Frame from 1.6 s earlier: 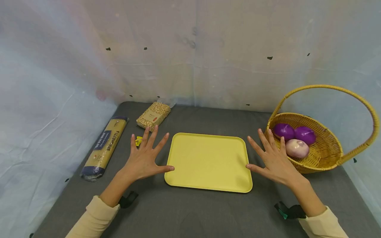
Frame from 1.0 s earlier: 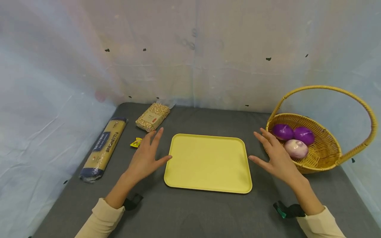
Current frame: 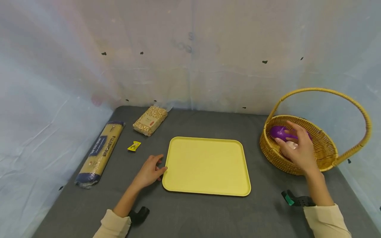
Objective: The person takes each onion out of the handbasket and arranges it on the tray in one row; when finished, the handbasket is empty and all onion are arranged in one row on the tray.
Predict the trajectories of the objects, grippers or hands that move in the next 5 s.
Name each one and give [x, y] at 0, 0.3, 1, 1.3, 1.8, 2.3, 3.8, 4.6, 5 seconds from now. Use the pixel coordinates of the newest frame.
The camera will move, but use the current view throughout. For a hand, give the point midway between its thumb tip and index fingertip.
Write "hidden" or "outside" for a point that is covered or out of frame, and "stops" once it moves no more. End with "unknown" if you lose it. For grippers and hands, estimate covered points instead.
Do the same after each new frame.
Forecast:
right hand: [281, 133] [284, 130] [291, 122] [295, 118] [300, 116] [303, 115] [305, 119] [303, 126] [301, 127]

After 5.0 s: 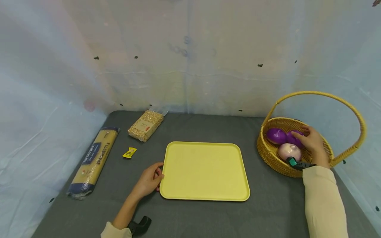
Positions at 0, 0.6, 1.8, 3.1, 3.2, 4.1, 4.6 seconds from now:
purple onion: [296, 139] [296, 139] [298, 131] [273, 123] [271, 124] [259, 128] [252, 131]
right hand: [297, 129] [294, 132] [294, 125] [269, 120] [267, 121] [254, 125] [246, 128]

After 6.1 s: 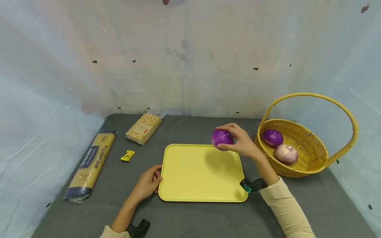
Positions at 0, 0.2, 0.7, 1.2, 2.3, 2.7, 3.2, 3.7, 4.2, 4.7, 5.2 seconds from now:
purple onion: [222, 139] [219, 140] [208, 143] [198, 146] [184, 152] [181, 155] [179, 158] [177, 161] stops
right hand: [216, 138] [213, 139] [202, 143] [191, 145] [176, 152] [174, 156] [171, 160] [169, 162] [169, 161] [169, 161] [171, 157]

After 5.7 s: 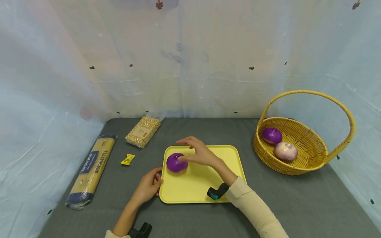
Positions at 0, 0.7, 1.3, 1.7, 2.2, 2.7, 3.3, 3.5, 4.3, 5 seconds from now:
right hand: [175, 152] [200, 138] [223, 130] [236, 125] [253, 120] [261, 118] [268, 117] [269, 118] [275, 120] [278, 118]

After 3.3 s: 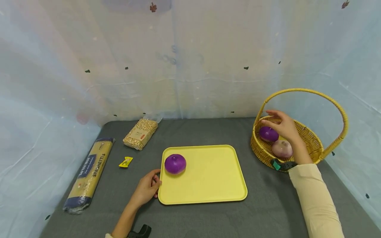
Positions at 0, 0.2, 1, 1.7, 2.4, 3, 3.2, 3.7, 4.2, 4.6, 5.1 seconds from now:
purple onion: [268, 134] [268, 134] [268, 134] [268, 134] [268, 134] [268, 134] [268, 134] [267, 134] [268, 133] [271, 128] [270, 125]
right hand: [263, 116] [264, 116] [271, 118] [274, 117] [275, 117] [270, 122] [268, 125] [265, 128] [265, 128] [268, 122] [267, 120]

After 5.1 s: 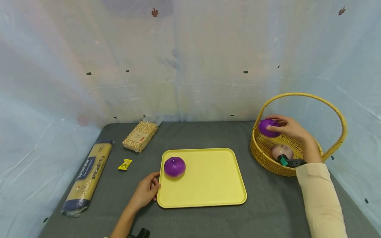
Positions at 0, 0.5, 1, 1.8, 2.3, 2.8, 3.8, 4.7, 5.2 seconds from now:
purple onion: [270, 128] [256, 131] [232, 141] [208, 153] [202, 158] [199, 162] stops
right hand: [266, 123] [251, 127] [227, 139] [202, 152] [196, 157] [193, 161] [193, 163] unknown

